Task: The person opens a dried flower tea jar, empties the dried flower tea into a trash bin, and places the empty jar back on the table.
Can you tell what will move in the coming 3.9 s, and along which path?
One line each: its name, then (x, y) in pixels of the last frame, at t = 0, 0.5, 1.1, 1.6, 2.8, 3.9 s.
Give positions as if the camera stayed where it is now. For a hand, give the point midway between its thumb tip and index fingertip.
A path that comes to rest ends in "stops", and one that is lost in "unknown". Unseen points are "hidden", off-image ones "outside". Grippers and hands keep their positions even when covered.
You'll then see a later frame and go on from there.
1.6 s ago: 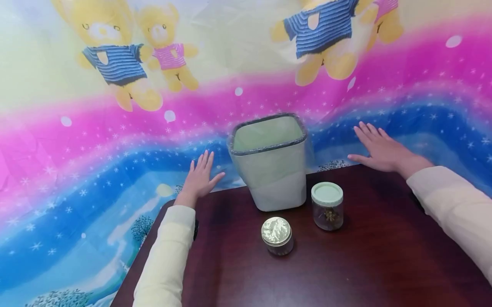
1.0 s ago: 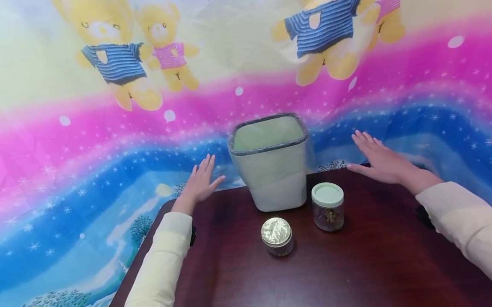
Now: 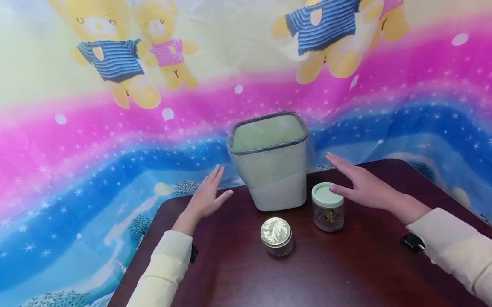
left hand: (231, 179) (238, 189) (253, 204) (262, 215) (279, 233) (282, 234)
right hand: (331, 172) (316, 185) (302, 210) (296, 227) (287, 239) (283, 240)

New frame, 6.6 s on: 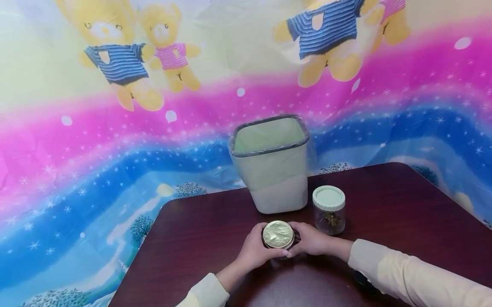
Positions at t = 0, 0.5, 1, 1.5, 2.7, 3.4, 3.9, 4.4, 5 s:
left hand: (282, 239) (274, 231) (280, 238) (281, 239) (279, 236) (281, 239) (281, 239) (283, 240) (279, 234)

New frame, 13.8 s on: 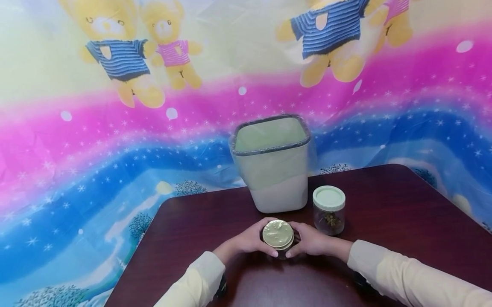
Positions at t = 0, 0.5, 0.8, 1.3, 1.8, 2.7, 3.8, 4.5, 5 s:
round gold metal jar lid: (278, 234) (278, 233) (278, 233) (278, 234) (278, 233) (277, 233) (277, 232) (273, 225) (258, 216)
left hand: (281, 239) (283, 239) (283, 239) (277, 234) (280, 238) (280, 238) (280, 236) (277, 230) (261, 220)

